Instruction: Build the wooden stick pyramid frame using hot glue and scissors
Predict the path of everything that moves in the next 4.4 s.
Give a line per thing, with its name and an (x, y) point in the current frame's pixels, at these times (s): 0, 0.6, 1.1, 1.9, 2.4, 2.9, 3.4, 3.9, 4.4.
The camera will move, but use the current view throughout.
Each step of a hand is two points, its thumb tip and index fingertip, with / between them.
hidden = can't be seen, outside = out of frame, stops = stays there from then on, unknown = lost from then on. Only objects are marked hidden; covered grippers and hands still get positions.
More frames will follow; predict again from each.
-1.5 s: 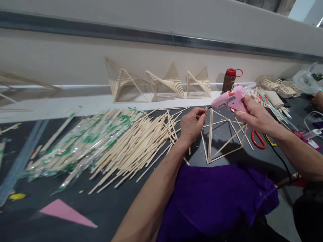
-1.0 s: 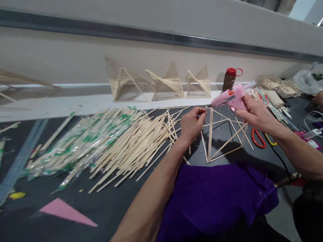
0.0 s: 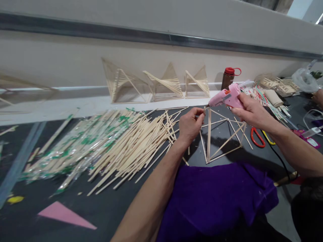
pink hot glue gun: (229, 97) (251, 99) (250, 109) hidden hidden hidden hidden hidden hidden
right hand: (232, 110)/(234, 107) (255, 103)/(253, 102) (253, 113)/(252, 113) (210, 110)/(207, 112) (208, 111)/(205, 112) (207, 111)/(205, 112) (207, 111)/(205, 113) (207, 111)/(198, 107) (206, 110)/(201, 112)

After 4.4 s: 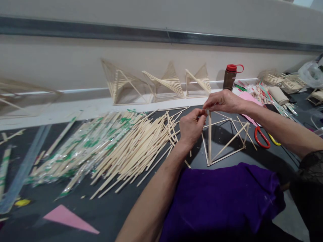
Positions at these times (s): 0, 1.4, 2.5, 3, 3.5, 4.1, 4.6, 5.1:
left hand: (204, 115)/(206, 115) (205, 115)/(206, 116) (205, 115)/(206, 117) (206, 115)/(208, 115) (206, 115)/(207, 110) (208, 114)/(206, 110) (207, 111)/(204, 109) (209, 111)/(203, 113)
right hand: (208, 110)/(202, 112) (207, 110)/(206, 111) (205, 114)/(209, 115) (218, 109)/(216, 110) (225, 104)/(227, 111) (212, 109)/(205, 110) (205, 107)/(209, 113) (208, 108)/(207, 111)

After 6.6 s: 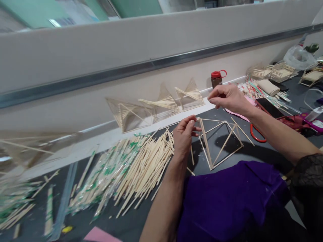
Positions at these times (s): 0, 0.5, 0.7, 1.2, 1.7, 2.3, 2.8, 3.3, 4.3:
left hand: (196, 120)/(195, 117) (200, 121)/(199, 116) (200, 120)/(199, 117) (201, 120)/(199, 118) (200, 120)/(200, 119) (197, 122)/(195, 116) (199, 122)/(199, 119) (199, 122)/(200, 121) (200, 121)/(201, 115)
right hand: (211, 101)/(208, 102) (208, 120)/(201, 120) (205, 121)/(200, 122) (206, 120)/(201, 122) (205, 114)/(209, 113) (241, 67)/(253, 90) (203, 119)/(207, 120) (180, 112)/(194, 116) (190, 108)/(200, 115)

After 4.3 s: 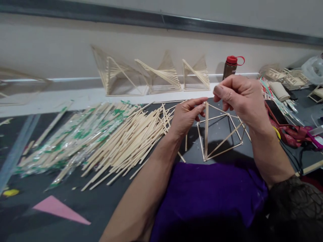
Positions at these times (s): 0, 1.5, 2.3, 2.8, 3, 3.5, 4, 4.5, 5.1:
left hand: (207, 106)/(209, 100) (204, 106)/(204, 103) (205, 105)/(201, 106) (199, 112)/(197, 113) (192, 111)/(191, 112) (200, 104)/(203, 98) (205, 106)/(206, 106) (206, 106)/(205, 109) (205, 106)/(206, 103)
right hand: (210, 84)/(216, 98) (205, 88)/(213, 102) (205, 93)/(212, 103) (205, 91)/(213, 104) (206, 90)/(214, 103) (209, 86)/(216, 99) (212, 85)/(221, 97) (209, 88)/(221, 101) (211, 88)/(219, 99)

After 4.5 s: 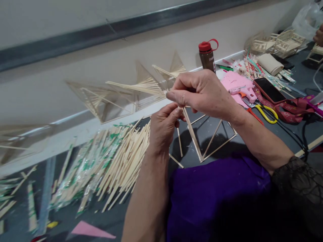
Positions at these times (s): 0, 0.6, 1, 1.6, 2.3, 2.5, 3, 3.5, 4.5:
left hand: (183, 108)/(185, 111) (183, 108)/(184, 104) (182, 103)/(183, 102) (182, 105)/(186, 106) (183, 108)/(186, 105) (182, 109)/(186, 105) (185, 114)/(183, 111) (180, 110)/(180, 107) (182, 119)/(174, 113)
right hand: (162, 94)/(183, 103) (165, 92)/(180, 102) (163, 88)/(180, 97) (153, 93)/(179, 102) (152, 96)/(180, 103) (158, 95)/(179, 104) (166, 90)/(180, 101) (158, 82)/(182, 105) (149, 52)/(175, 81)

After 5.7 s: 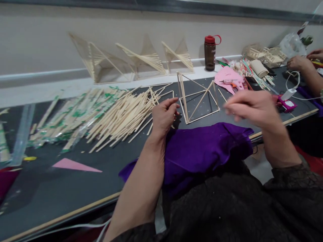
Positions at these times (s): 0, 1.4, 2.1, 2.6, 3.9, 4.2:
single wooden stick: (173, 96) (173, 96) (173, 96) (173, 96) (155, 77) (168, 64)
left hand: (177, 106)/(179, 100) (176, 94)/(176, 91) (177, 76)/(177, 71) (174, 108)/(174, 107) (157, 75)/(160, 77) (157, 72)/(161, 78)

